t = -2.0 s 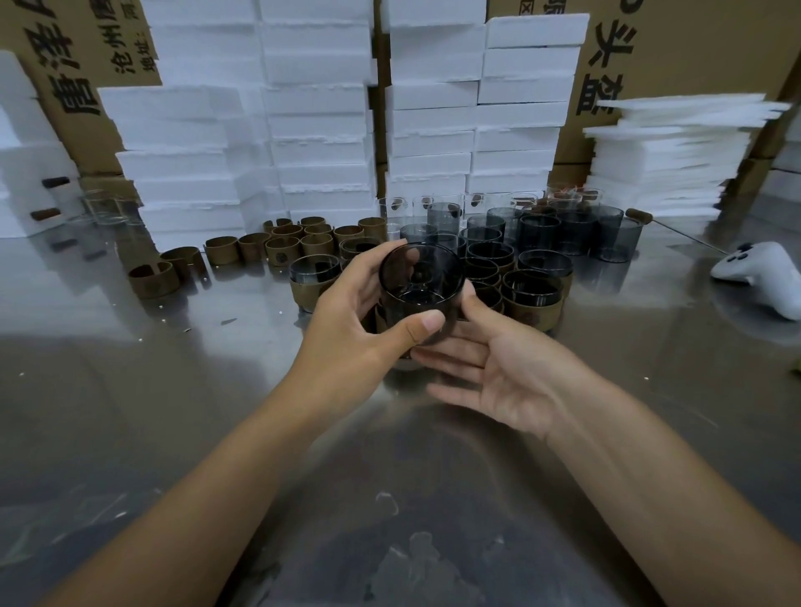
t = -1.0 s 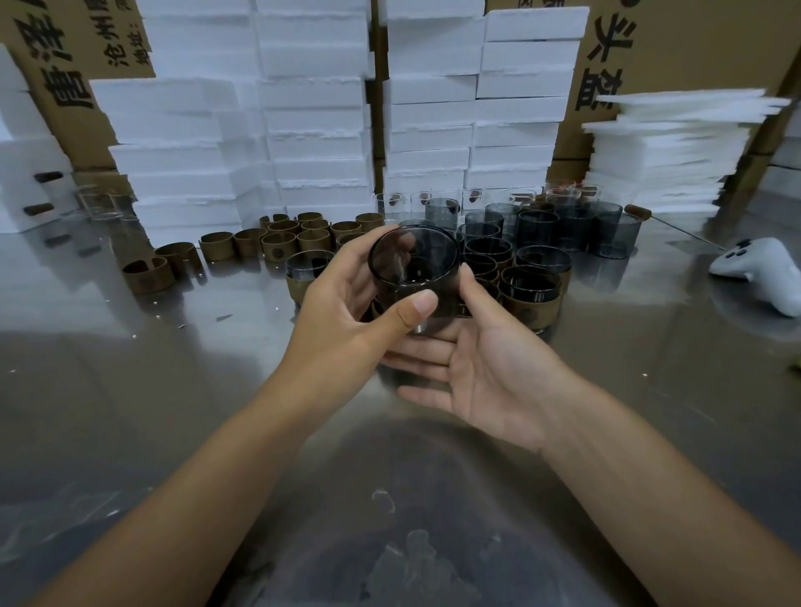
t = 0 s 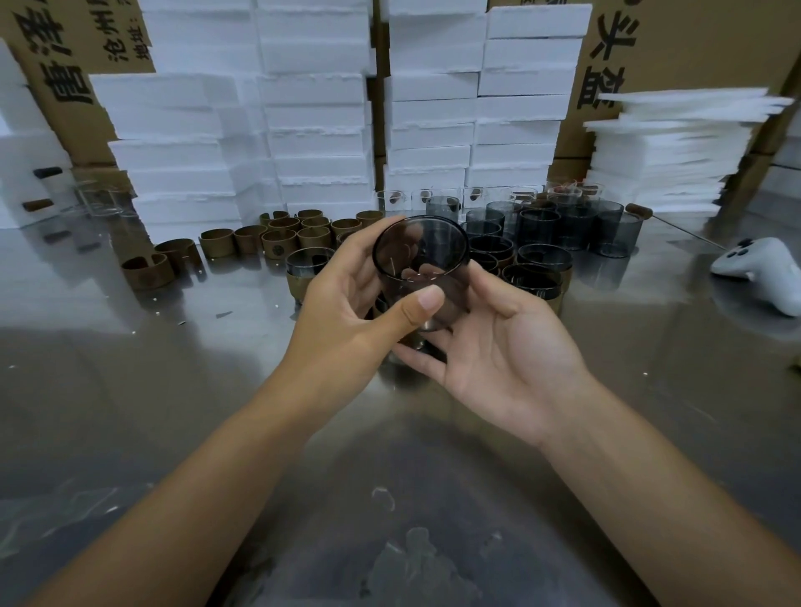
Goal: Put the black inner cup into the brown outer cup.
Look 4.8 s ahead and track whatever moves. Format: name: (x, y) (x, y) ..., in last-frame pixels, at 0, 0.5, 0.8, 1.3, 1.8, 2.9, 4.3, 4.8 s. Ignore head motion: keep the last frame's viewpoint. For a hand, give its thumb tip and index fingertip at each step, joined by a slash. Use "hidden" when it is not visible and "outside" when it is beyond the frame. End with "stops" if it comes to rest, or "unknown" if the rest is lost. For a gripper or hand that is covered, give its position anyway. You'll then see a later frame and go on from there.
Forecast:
smoky black glass cup: (422, 269) (416, 272) (406, 277) (415, 286) (404, 274) (427, 281) (431, 275) (434, 272)
left hand: (431, 295)/(416, 225) (431, 297)/(408, 227) (410, 275)/(404, 238) (437, 285)/(435, 262) (399, 266)/(414, 259) (415, 287)/(418, 262) (409, 268)/(435, 265) (402, 266)/(418, 263)
right hand: (457, 267)/(408, 266) (450, 271)/(392, 313) (455, 250)/(406, 273) (428, 280)/(399, 268) (435, 269)/(401, 261) (439, 281)/(412, 251) (442, 271)/(419, 256) (460, 260)/(448, 237)

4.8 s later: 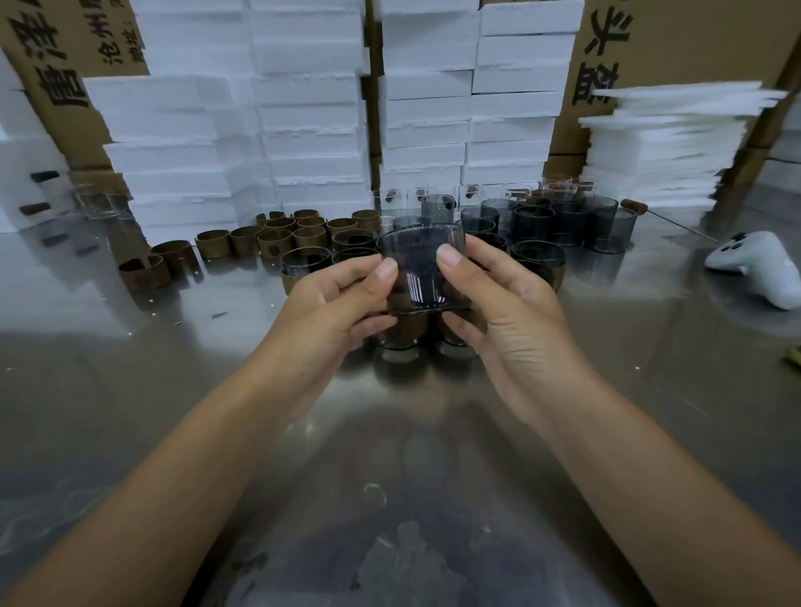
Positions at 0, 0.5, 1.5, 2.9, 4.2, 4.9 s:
smoky black glass cup: (423, 269) (418, 279) (415, 272) (425, 250) (430, 264) (427, 285)
brown outer cup sleeve: hidden hidden hidden hidden (362, 176) (409, 248)
left hand: (391, 263)/(408, 261) (402, 277)/(424, 265) (390, 249)/(415, 220) (269, 231)/(273, 219) (363, 177)/(367, 223) (424, 271)/(406, 270)
right hand: (447, 257)/(438, 234) (426, 271)/(399, 263) (448, 239)/(407, 269) (447, 254)/(420, 276) (436, 260)/(418, 285) (435, 254)/(412, 271)

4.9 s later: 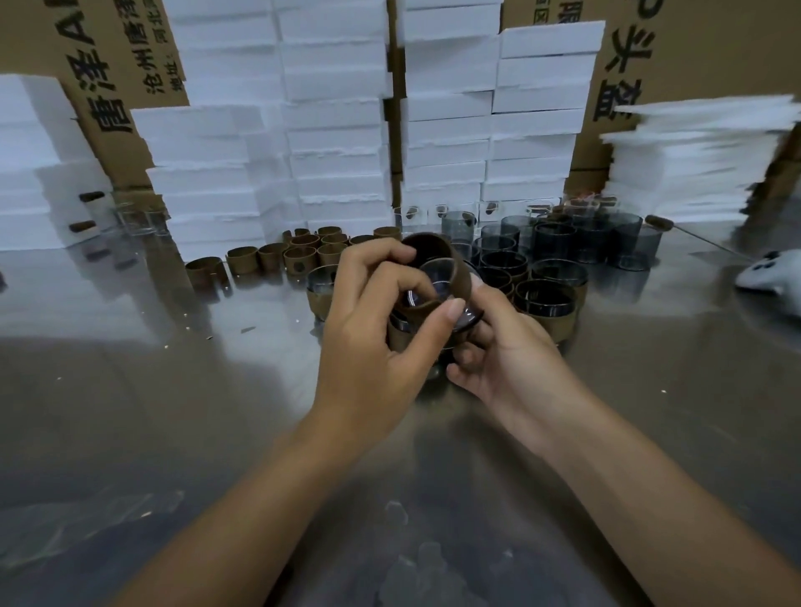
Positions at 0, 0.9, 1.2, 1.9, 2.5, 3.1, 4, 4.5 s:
brown outer cup sleeve: (432, 273) (443, 285) (442, 285) (454, 278) (453, 275) (452, 278) (446, 303) (447, 301)
left hand: (446, 295)/(429, 294) (456, 317)/(430, 236) (458, 317)/(429, 235) (455, 294)/(435, 256) (434, 273)/(437, 266) (417, 274)/(437, 277) (418, 297)/(446, 294) (413, 299)/(439, 292)
right hand: (456, 278)/(434, 293) (490, 263)/(428, 284) (490, 268)/(424, 278) (463, 273)/(441, 268) (461, 281)/(444, 268) (485, 267)/(444, 280) (495, 265)/(441, 282) (490, 271)/(453, 287)

